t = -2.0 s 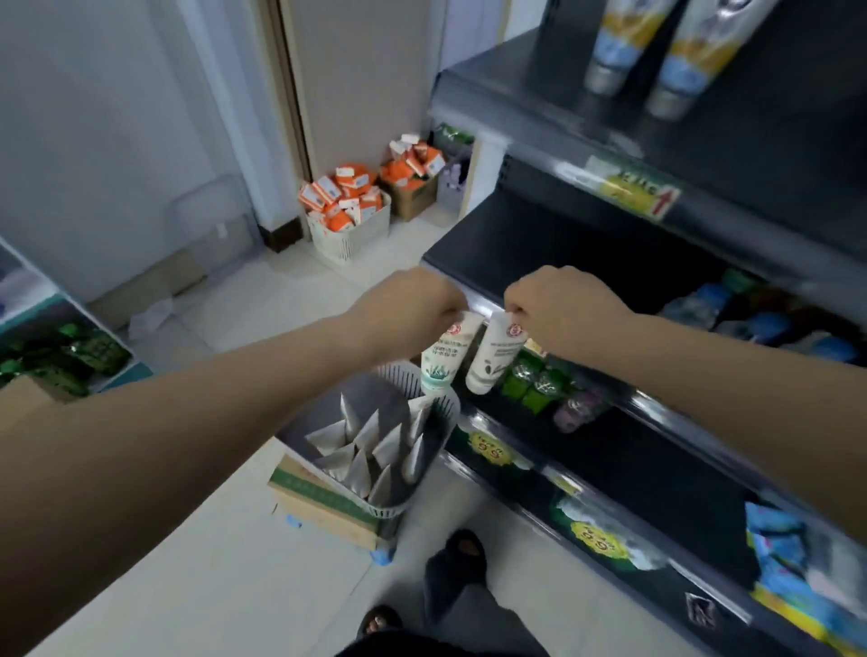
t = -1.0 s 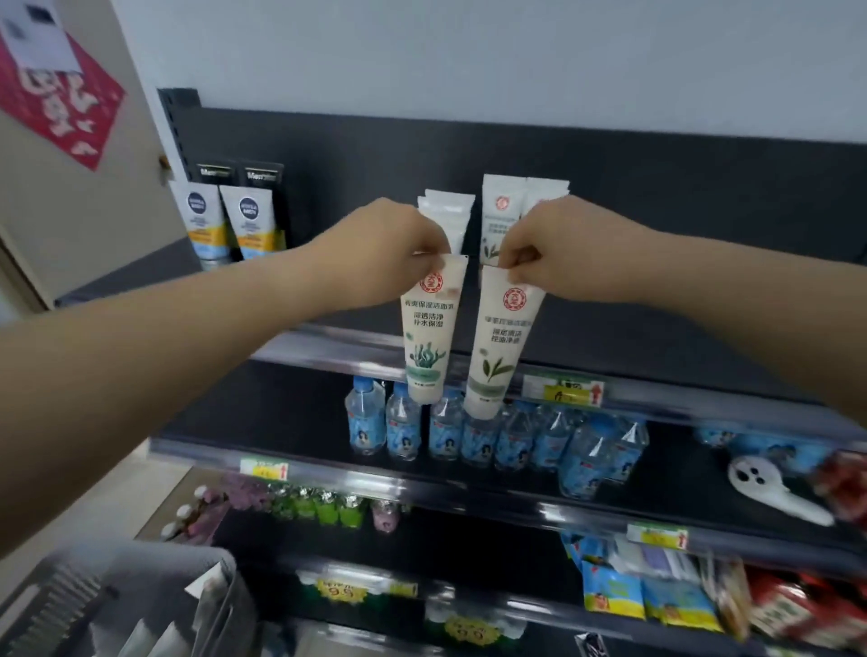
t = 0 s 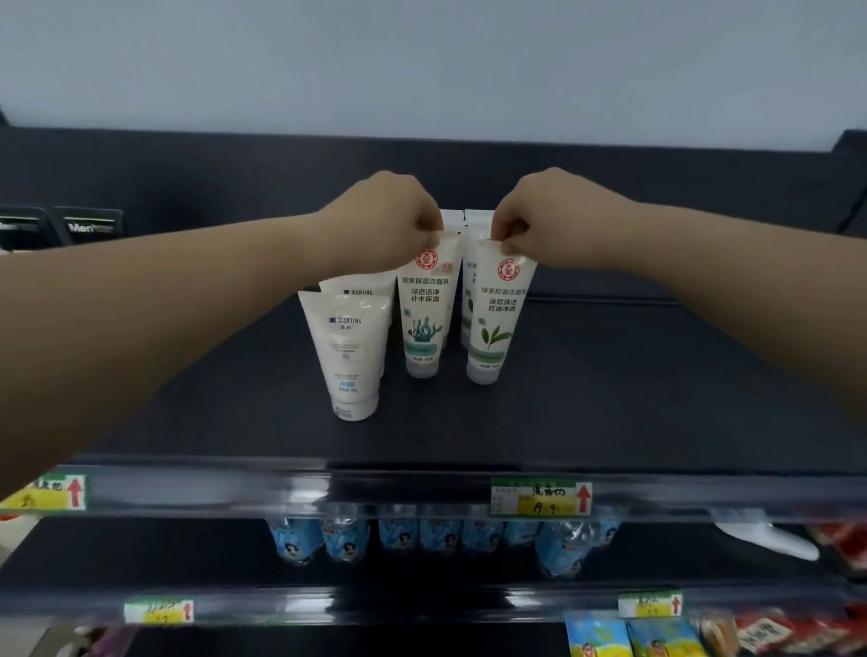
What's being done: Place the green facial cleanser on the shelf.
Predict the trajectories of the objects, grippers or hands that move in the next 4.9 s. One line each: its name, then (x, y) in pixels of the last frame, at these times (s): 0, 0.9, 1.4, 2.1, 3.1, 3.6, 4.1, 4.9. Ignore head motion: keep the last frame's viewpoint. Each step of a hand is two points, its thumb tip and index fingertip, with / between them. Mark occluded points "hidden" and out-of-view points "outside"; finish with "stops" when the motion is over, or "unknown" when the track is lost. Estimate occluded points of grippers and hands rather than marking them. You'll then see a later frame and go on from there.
left hand: (434, 229)/(437, 234) (440, 246)/(446, 248) (440, 253)/(450, 207) (218, 410)/(213, 312) outside outside outside outside
right hand: (506, 238)/(493, 239) (492, 246)/(485, 252) (511, 248)/(495, 222) (277, 394)/(232, 313) outside outside outside outside

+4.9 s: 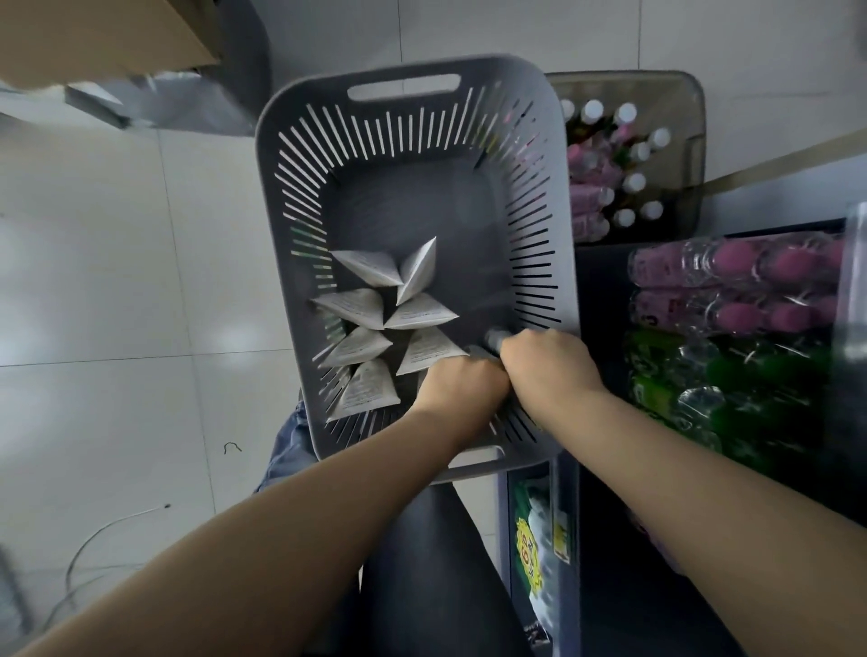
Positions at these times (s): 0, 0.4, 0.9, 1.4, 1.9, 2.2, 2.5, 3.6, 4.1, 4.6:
cleanser tube with green tea leaf print: (482, 356) (490, 378) (512, 436) hidden hidden hidden hidden hidden hidden hidden
cleanser tube with green tea leaf print: (499, 340) (505, 335) (583, 385) hidden hidden hidden hidden hidden hidden hidden
left hand: (474, 373)/(488, 364) (486, 374)/(502, 365) (507, 440)/(518, 397) unknown
right hand: (529, 348)/(502, 343) (555, 345)/(535, 340) (681, 440)/(638, 405) unknown

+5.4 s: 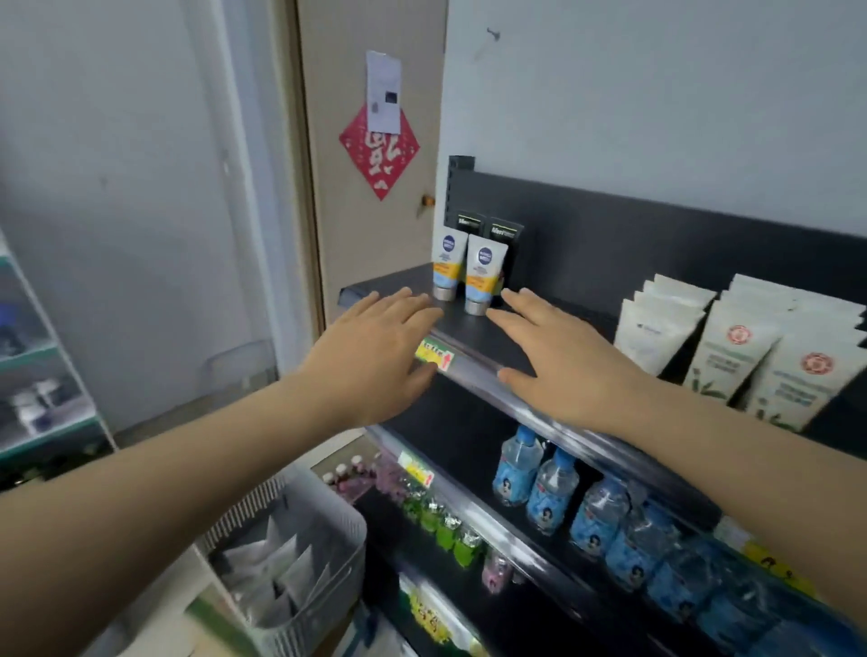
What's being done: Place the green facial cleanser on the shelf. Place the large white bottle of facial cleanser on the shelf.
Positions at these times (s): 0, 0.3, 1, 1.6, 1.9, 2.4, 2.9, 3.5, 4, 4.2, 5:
large white FLORAL cleanser tube: hidden hidden hidden (246, 551) (246, 551) (248, 551) (245, 526) (224, 473) (305, 445) (369, 457) outside
large white FLORAL cleanser tube: hidden hidden (258, 537) (258, 537) (258, 537) (261, 543) (260, 516) (262, 465) (338, 450) (407, 483) outside
left hand: (443, 358)/(448, 297) (261, 379)/(267, 323) (124, 506)/(139, 468) (204, 526)/(203, 511) (233, 554)/(238, 542) (235, 580)/(241, 568) (225, 549)/(234, 537) (202, 467)/(221, 459) (305, 401)/(320, 408) (374, 398)/(388, 409) outside
right hand: (494, 367)/(486, 298) (327, 382)/(313, 322) (207, 484)/(189, 452) (266, 505)/(240, 500) (277, 523)/(246, 529) (289, 535)/(275, 541) (272, 506)/(268, 516) (281, 446)/(280, 453) (372, 417)/(368, 424) (446, 437)/(441, 444) outside

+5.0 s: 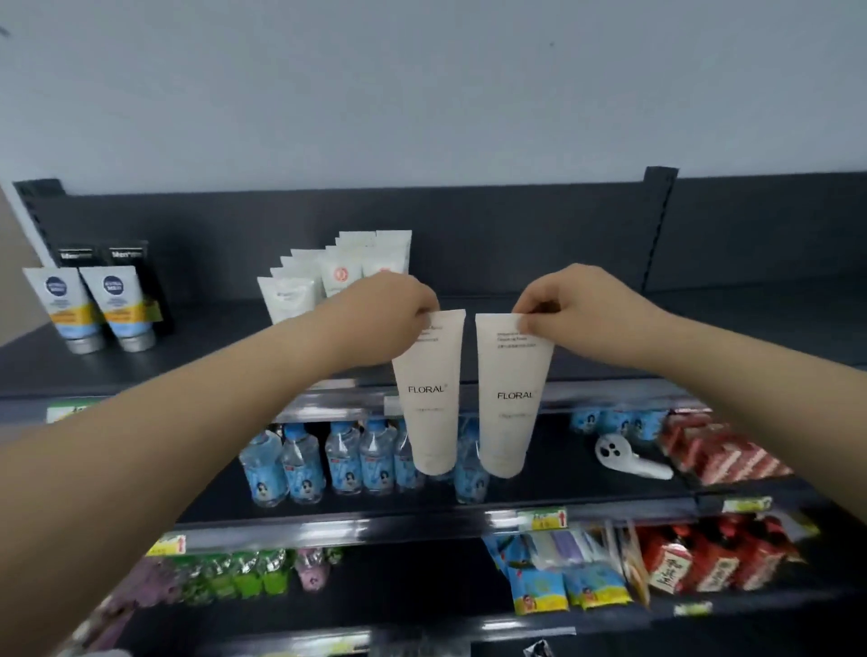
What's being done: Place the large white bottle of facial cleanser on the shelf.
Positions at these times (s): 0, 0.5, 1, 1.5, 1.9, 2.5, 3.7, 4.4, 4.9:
large white FLORAL cleanser tube: (429, 392) (456, 282) (441, 257) (439, 264) (436, 270) (437, 271) (439, 257) stops
large white FLORAL cleanser tube: (512, 394) (526, 284) (488, 259) (485, 264) (483, 270) (483, 270) (486, 259) stops
left hand: (422, 307)/(423, 335) (455, 212)/(456, 228) (440, 204)/(442, 218) (439, 215)/(442, 227) (438, 221)/(442, 229) (440, 224)/(442, 233) (361, 278)/(345, 234) outside outside
right hand: (515, 318)/(506, 329) (534, 223)/(526, 231) (493, 212)/(487, 218) (489, 217)/(485, 222) (486, 223)/(481, 229) (482, 224)/(479, 229) (394, 262)/(375, 227) outside outside

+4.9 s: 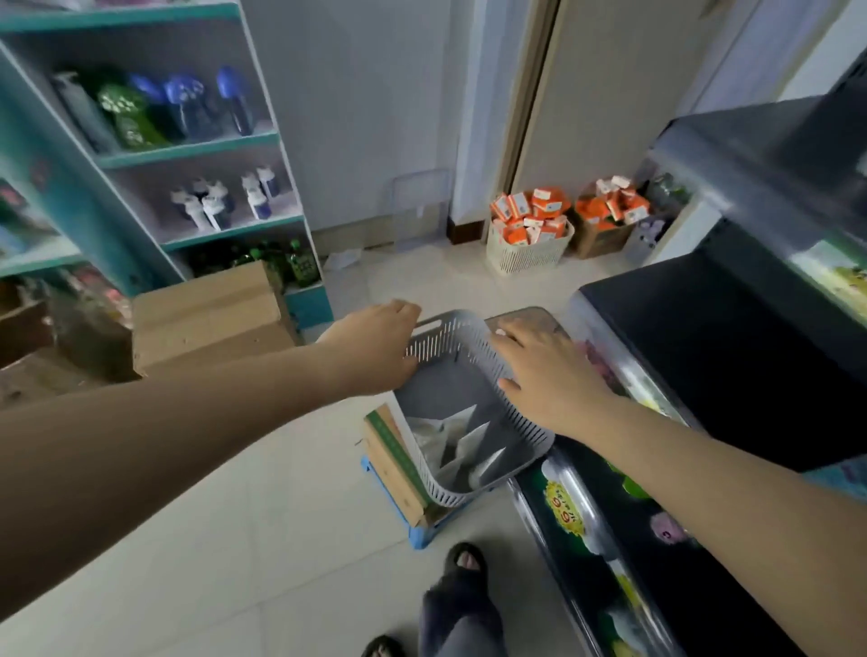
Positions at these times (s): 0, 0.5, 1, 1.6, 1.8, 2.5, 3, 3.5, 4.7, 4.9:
large white FLORAL cleanser tube: hidden (428, 401) (436, 415) (433, 412) (435, 394) (461, 357) (599, 420) outside hidden hidden
large white FLORAL cleanser tube: hidden (455, 398) (450, 412) (454, 404) (461, 391) (502, 368) (694, 495) hidden hidden hidden
left hand: (418, 351)/(414, 315) (412, 395)/(414, 384) (421, 419)/(427, 412) (418, 407)/(424, 407) (420, 392)/(425, 390) (451, 332)/(464, 335) (606, 356)/(618, 374) outside unknown
right hand: (498, 374)/(487, 327) (470, 399)/(455, 381) (459, 413)/(453, 414) (461, 395)/(462, 403) (469, 382)/(469, 390) (523, 350)/(517, 357) (766, 457)/(739, 457) unknown

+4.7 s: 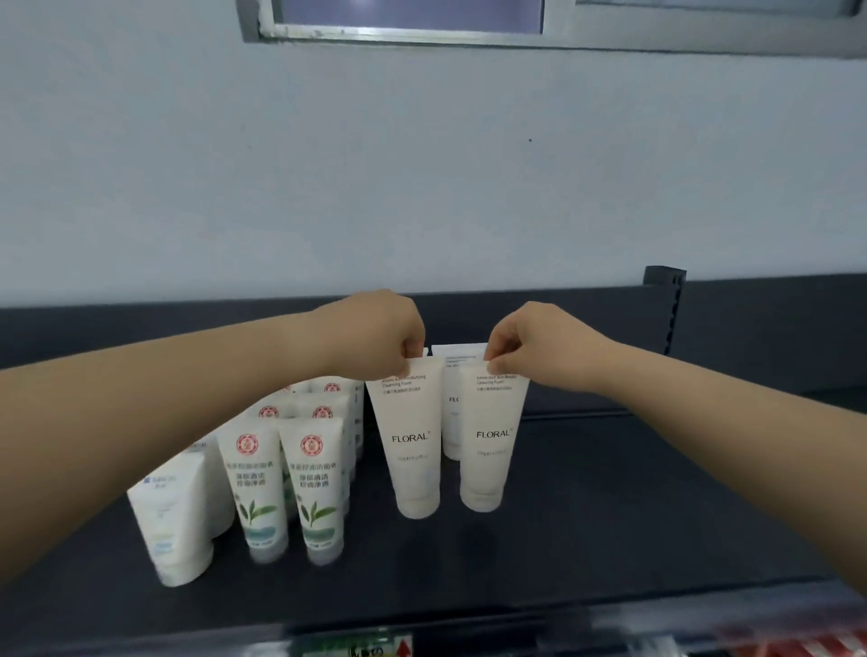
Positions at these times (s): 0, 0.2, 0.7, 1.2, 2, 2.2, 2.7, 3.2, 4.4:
large white FLORAL cleanser tube: (409, 438) (401, 425) (401, 420) (402, 421) (400, 422) (401, 422) (407, 456) (407, 456) hidden
large white FLORAL cleanser tube: (489, 435) (477, 417) (458, 400) (454, 408) (457, 413) (457, 413) (457, 413) (457, 413) hidden
left hand: (406, 356)/(414, 356) (398, 357)/(406, 361) (392, 357)/(398, 365) (390, 357)/(399, 361) (399, 363)/(400, 367) (402, 365)/(412, 354) (371, 365)/(369, 309) (133, 563)/(127, 428) unknown
right hand: (488, 362)/(485, 367) (476, 355)/(473, 359) (463, 350)/(460, 355) (456, 356)/(452, 359) (467, 346)/(455, 341) (473, 350)/(460, 335) (437, 370)/(434, 312) (270, 509)/(255, 395) unknown

